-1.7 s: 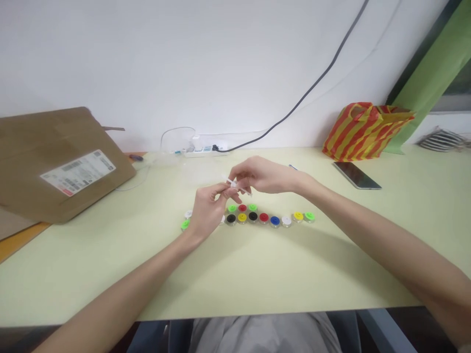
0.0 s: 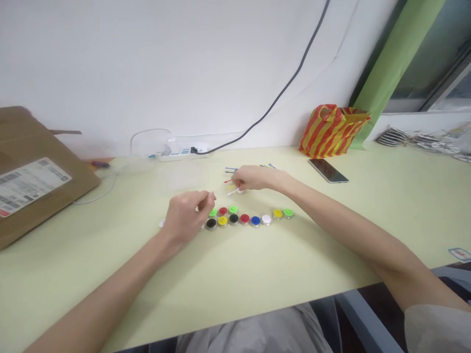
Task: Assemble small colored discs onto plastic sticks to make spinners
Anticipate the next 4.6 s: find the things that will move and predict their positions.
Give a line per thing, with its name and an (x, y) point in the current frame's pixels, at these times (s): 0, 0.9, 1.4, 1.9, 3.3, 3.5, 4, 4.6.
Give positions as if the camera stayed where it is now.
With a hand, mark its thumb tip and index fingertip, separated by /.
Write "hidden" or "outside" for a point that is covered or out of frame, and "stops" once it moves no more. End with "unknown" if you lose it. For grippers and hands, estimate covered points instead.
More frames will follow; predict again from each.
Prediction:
white disc-and-stick spinner: (238, 192) (236, 192) (247, 187) (243, 188) stops
green disc: (233, 210) (233, 210) (233, 210) (234, 208) (197, 176) (206, 182) (218, 195) (217, 198)
left hand: (213, 196)/(206, 214) (229, 208)/(236, 210) (233, 210)/(235, 211) (233, 208)/(237, 209) (198, 175)/(199, 171) (206, 181)/(205, 179) (228, 199)/(221, 192) (229, 202)/(226, 198)
right hand: (242, 190)/(243, 189) (242, 188)/(238, 188) (249, 183)/(247, 184) (271, 173)/(269, 172) (264, 168)/(262, 169) (282, 161)/(279, 162) (278, 168)/(278, 168) (276, 171)/(275, 171)

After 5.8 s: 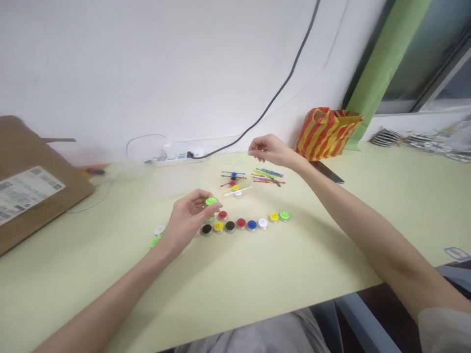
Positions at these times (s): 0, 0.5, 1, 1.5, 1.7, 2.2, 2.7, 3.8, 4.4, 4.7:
green disc: (210, 202) (203, 197) (195, 192) (193, 190) (194, 189) (197, 192) (192, 192) (229, 170) (232, 174) (232, 174)
green plastic stick: (250, 155) (205, 187) (218, 134) (225, 133) (221, 138) (195, 191) (193, 190) (229, 168) (232, 172) (232, 172)
left hand: (223, 203)/(215, 204) (213, 196)/(216, 199) (204, 188)/(211, 194) (203, 190)/(208, 191) (203, 190)/(208, 190) (207, 193)/(213, 197) (201, 192)/(211, 196) (189, 189)/(197, 182) (188, 196)/(198, 183) (185, 198)/(196, 199)
right hand: (251, 156)/(251, 158) (219, 181)/(210, 189) (239, 139)/(225, 139) (241, 132)/(228, 135) (236, 137)/(227, 143) (207, 185)/(208, 194) (208, 188)/(206, 196) (237, 163)/(234, 164) (239, 164)/(233, 168) (205, 174)/(198, 169)

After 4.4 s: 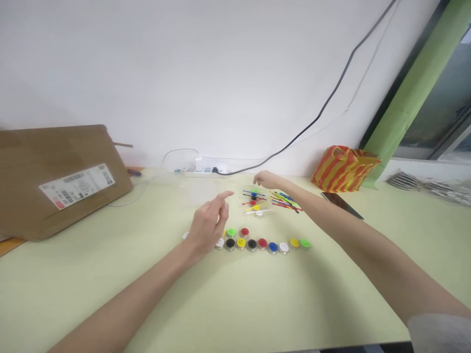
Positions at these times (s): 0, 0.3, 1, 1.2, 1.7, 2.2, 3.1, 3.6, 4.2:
clear plastic bag: (202, 193) (202, 193) (202, 193) (203, 193) (213, 194) (234, 215) (225, 189) (213, 193) (215, 194)
left hand: (225, 207)/(234, 196) (220, 208)/(228, 210) (217, 205)/(226, 207) (218, 204)/(226, 206) (205, 198)/(211, 193) (233, 196)/(236, 177) (214, 201)/(227, 183) (216, 198)/(218, 196) (227, 203)/(224, 190)
right hand: (261, 184)/(254, 187) (230, 189)/(224, 183) (211, 196)/(208, 194) (208, 198)/(212, 198) (215, 185)/(211, 187) (243, 194)/(233, 189) (243, 184)/(234, 193) (270, 209)/(268, 207) (275, 209)/(273, 212)

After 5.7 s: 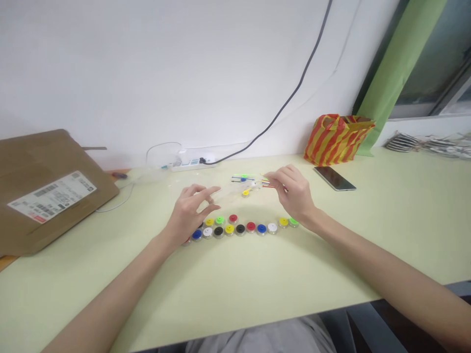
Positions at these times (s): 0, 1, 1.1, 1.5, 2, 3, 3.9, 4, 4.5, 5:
white disc-and-stick spinner: (254, 185) (250, 191) (246, 195) (239, 197) (229, 209) (176, 191) (203, 212) (205, 215) (203, 221) (197, 232)
clear plastic bag: (230, 195) (236, 197) (235, 197) (236, 195) (232, 205) (183, 185) (205, 202) (208, 202) (214, 201) (206, 204)
yellow disc-and-stick spinner: (246, 193) (246, 193) (246, 193) hidden hidden (246, 194) (215, 142) (219, 156) (226, 164) (213, 172)
left hand: (218, 203)/(221, 189) (221, 208)/(224, 194) (220, 206)/(224, 194) (221, 205)/(225, 196) (228, 210)/(236, 198) (194, 185)/(188, 183) (197, 181)/(214, 175) (198, 182)/(215, 175) (201, 185)/(218, 178) (198, 184)/(219, 178)
right hand: (273, 178)/(266, 182) (271, 185)/(261, 188) (268, 189)/(258, 193) (263, 197)/(256, 202) (254, 209)/(245, 214) (254, 190)/(250, 192) (217, 126)/(217, 138) (215, 133)/(216, 145) (236, 146)/(230, 156) (220, 154)/(219, 157)

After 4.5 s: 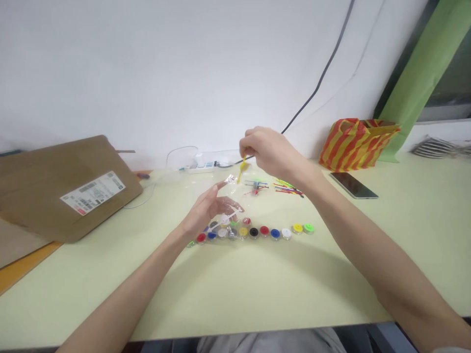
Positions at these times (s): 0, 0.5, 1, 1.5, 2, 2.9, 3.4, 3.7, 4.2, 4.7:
white disc-and-stick spinner: (223, 220) (218, 229) (220, 230) (222, 228) (232, 201) (225, 204) (226, 208) (232, 213) (234, 217) (235, 223)
clear plastic bag: (230, 202) (223, 205) (224, 205) (223, 207) (222, 176) (215, 184) (216, 187) (230, 194) (236, 196) (238, 199)
yellow disc-and-stick spinner: (243, 167) (232, 174) (222, 195) (223, 213) (222, 189) (219, 195) (225, 200) (229, 204) (228, 200) (227, 204)
red disc-and-stick spinner: (255, 193) (255, 193) (255, 193) (255, 193) (255, 193) (252, 144) (241, 152) (244, 150) (230, 166) (232, 164)
left hand: (220, 186)/(234, 180) (217, 185)/(235, 180) (218, 185)/(236, 186) (216, 184)/(235, 185) (232, 198)/(233, 184) (225, 190)/(231, 190) (232, 198)/(233, 188) (241, 215)/(240, 194) (239, 212)/(237, 189) (239, 218)/(241, 192)
right hand: (253, 150)/(247, 159) (239, 157)/(238, 160) (233, 177)/(231, 181) (223, 182)/(229, 191) (248, 146)/(239, 149) (261, 141)/(255, 147) (248, 142)/(240, 152) (251, 142)/(240, 149) (242, 151)/(236, 160) (245, 147)/(238, 156)

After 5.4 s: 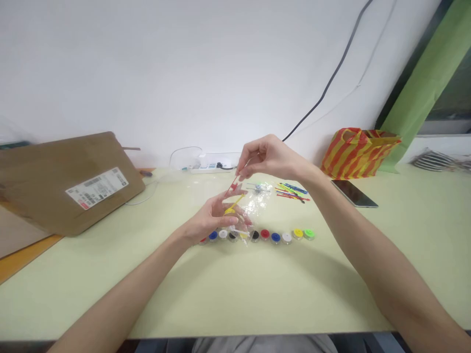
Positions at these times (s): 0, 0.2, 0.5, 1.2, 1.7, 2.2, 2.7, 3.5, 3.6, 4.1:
white disc-and-stick spinner: (235, 229) (236, 229) (237, 229) (240, 226) (232, 212) (230, 211) (233, 221) (232, 226) (233, 227) (235, 224)
clear plastic bag: (244, 206) (244, 206) (240, 206) (237, 201) (227, 191) (219, 192) (225, 201) (233, 206) stops
yellow disc-and-stick spinner: (230, 209) (231, 210) (231, 211) (230, 210) (230, 199) (225, 196) (229, 203) (229, 217) (228, 218) (224, 222)
red disc-and-stick spinner: (235, 185) (233, 193) (229, 199) (223, 202) (222, 197) (217, 197) (221, 201) (225, 208) stops
black disc-and-stick spinner: (258, 190) (258, 190) (258, 190) (258, 190) (258, 190) (257, 192) (248, 146) (244, 167) (244, 168) (237, 195)
left hand: (239, 222)/(247, 193) (241, 222)/(248, 193) (244, 222)/(249, 197) (245, 220)/(248, 191) (239, 203)/(236, 191) (237, 202)/(235, 192) (242, 208)/(240, 201) (240, 205)/(243, 197) stops
right hand: (240, 176)/(243, 173) (240, 181)/(236, 182) (236, 184)/(233, 186) (237, 173)/(231, 172) (253, 173)/(246, 168) (268, 197)/(265, 197) (267, 139)/(262, 144) (258, 147)/(251, 160) (257, 149)/(250, 162) (246, 174)/(245, 186)

